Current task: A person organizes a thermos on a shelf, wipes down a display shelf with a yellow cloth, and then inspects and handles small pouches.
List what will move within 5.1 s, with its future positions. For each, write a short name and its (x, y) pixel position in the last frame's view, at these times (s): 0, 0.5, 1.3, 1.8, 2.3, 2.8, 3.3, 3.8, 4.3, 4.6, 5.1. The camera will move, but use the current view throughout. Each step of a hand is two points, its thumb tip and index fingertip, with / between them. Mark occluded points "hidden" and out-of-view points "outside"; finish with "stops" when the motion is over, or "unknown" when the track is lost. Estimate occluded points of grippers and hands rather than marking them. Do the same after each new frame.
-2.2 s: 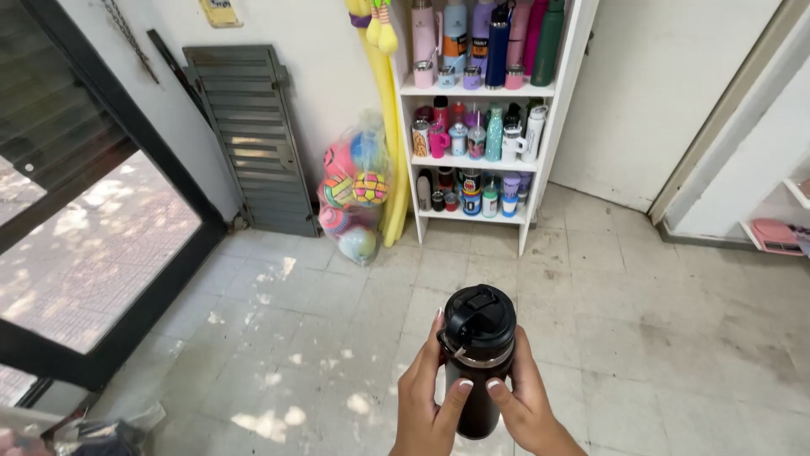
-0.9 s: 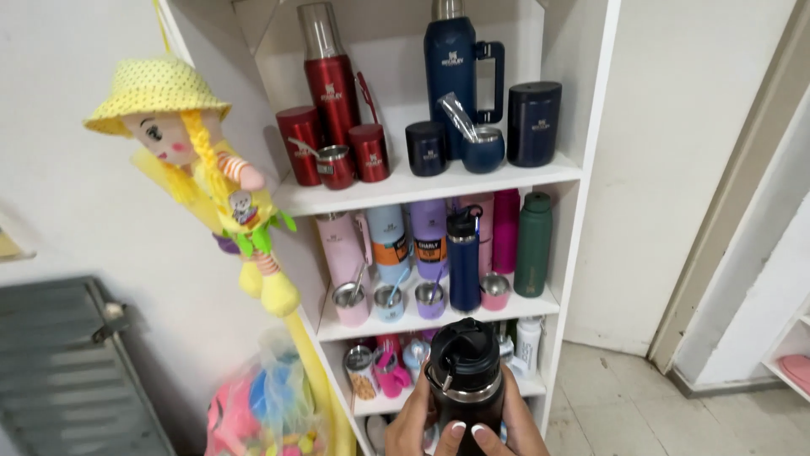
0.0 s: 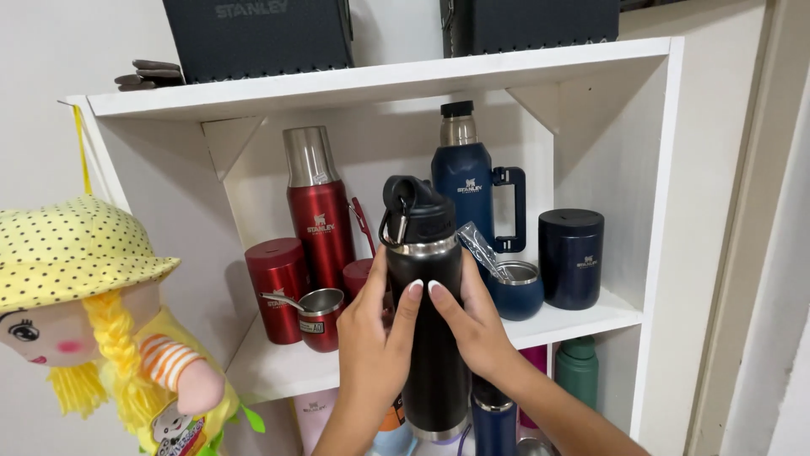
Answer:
black thermos bottle: (427, 317) (427, 276) (415, 249) (406, 246) (406, 246) (406, 246) hidden hidden hidden hidden hidden
left hand: (414, 283)/(386, 238) (413, 237)/(388, 200) (417, 263)/(389, 217) (415, 330)/(419, 268) (432, 353)/(431, 307) (576, 452)/(576, 404) outside unknown
right hand: (434, 283)/(429, 242) (435, 234)/(429, 203) (417, 226)/(435, 188) (423, 308)/(446, 254) (437, 334)/(452, 286) (582, 455)/(588, 401) outside unknown

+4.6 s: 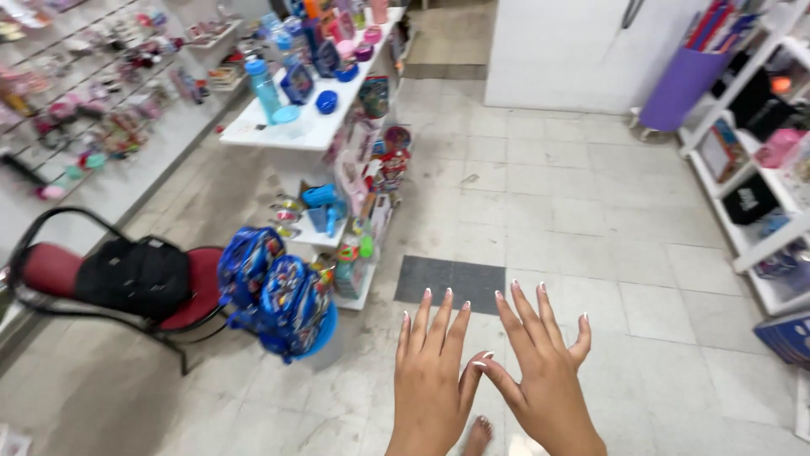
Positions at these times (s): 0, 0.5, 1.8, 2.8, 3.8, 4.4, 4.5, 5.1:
left hand: (484, 352)/(468, 307) (557, 177)/(555, 152) outside outside outside outside outside outside
right hand: (479, 357)/(495, 298) (560, 176)/(571, 147) outside outside outside outside outside outside

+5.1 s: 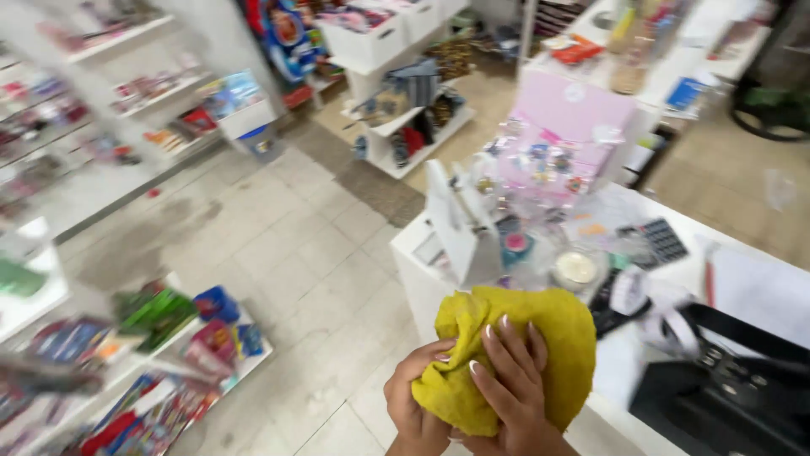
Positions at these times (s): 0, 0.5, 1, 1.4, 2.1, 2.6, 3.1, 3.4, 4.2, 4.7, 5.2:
yellow cloth: (506, 357) outside outside outside hidden hidden hidden hidden hidden outside outside
left hand: (441, 373)/(445, 359) outside outside outside unknown
right hand: (457, 432)/(473, 366) outside outside outside unknown

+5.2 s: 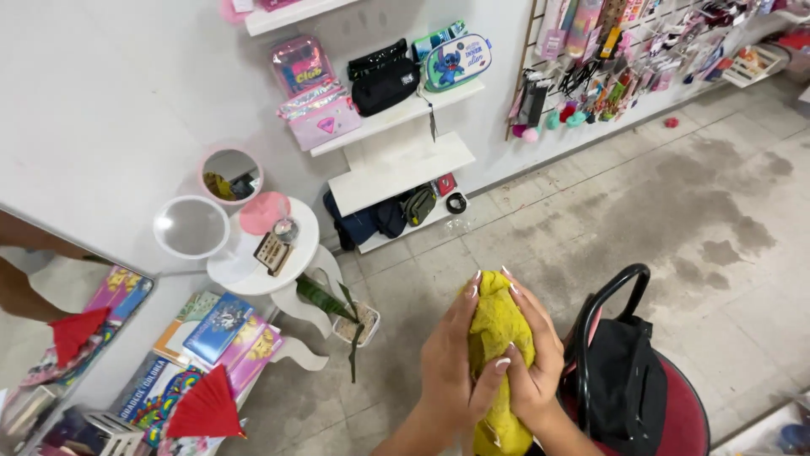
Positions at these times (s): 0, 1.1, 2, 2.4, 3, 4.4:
yellow cloth: (497, 355) (437, 104) (420, 172) (408, 169) (423, 169) (440, 164)
left hand: (502, 354)/(473, 294) (426, 93)/(422, 81) (415, 168)/(406, 156) (405, 171)/(395, 157) (393, 178)/(385, 169) (360, 188)/(355, 180)
right hand: (513, 342)/(512, 293) (440, 99)/(443, 83) (422, 169)/(420, 155) (409, 166)/(408, 154) (417, 150)/(417, 140) (452, 159)/(441, 149)

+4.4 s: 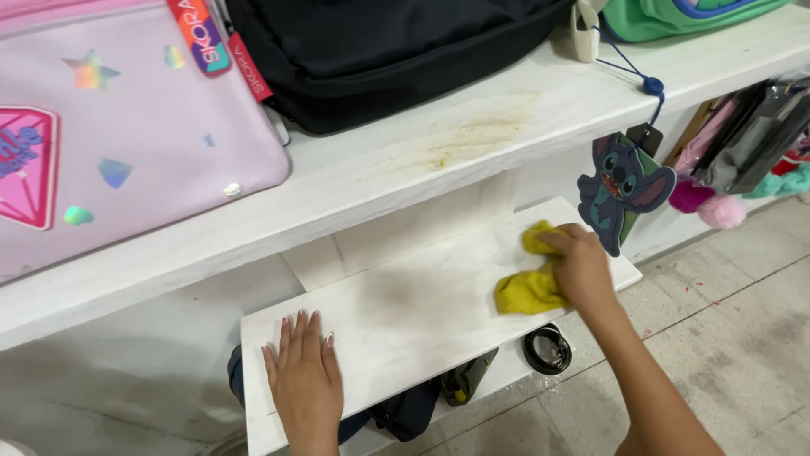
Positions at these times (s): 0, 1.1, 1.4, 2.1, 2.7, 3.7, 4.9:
yellow cloth: (537, 274) (522, 276) (591, 255) (509, 254) (429, 311) (423, 298) (355, 316)
left hand: (327, 341)/(316, 315) (462, 305)/(455, 291) (468, 301)/(466, 274) (430, 309)/(418, 281) (284, 379)/(271, 349) (322, 359)/(310, 335) (275, 370)/(242, 343)
right hand: (570, 263)/(539, 235) (478, 288)/(464, 270) (552, 223)/(556, 225) (487, 265)/(457, 253) (425, 306)/(418, 280) (400, 319)/(400, 271) (375, 314)/(319, 302)

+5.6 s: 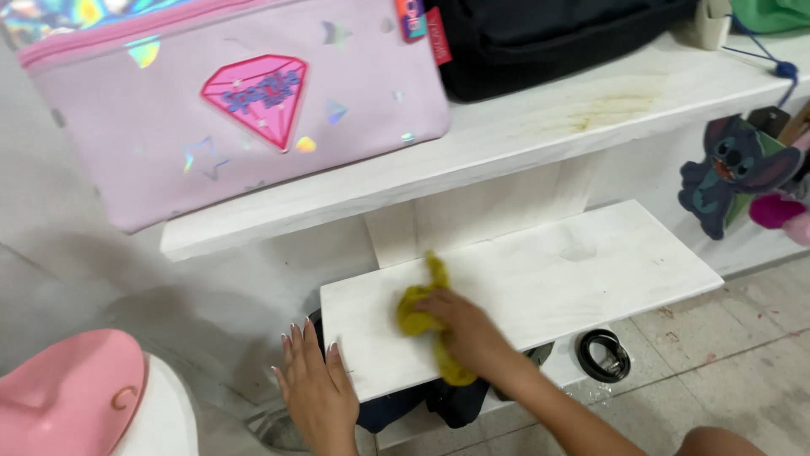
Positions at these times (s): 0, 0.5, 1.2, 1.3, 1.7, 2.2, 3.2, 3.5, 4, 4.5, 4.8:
yellow cloth: (438, 320) (482, 288) (522, 317) (531, 290) (586, 290) (556, 305) (556, 324) (682, 289) (627, 287) (612, 292) (558, 305)
left hand: (330, 349)/(307, 323) (446, 312)/(418, 282) (428, 310)/(416, 284) (437, 311)/(425, 283) (534, 309)/(535, 288) (532, 305)/(521, 278) (535, 305)/(523, 278) (534, 307)/(523, 279) (578, 307)/(562, 277) (575, 311)/(576, 282) (556, 304)/(544, 279)
right hand: (459, 336)/(413, 305) (472, 310)/(441, 287) (495, 323)/(478, 298) (535, 281)/(526, 249) (567, 302)/(581, 259) (543, 328)/(531, 297) (550, 346)/(536, 316) (686, 290)/(680, 262) (628, 278)/(639, 248) (586, 313)/(597, 287) (542, 319)/(542, 320)

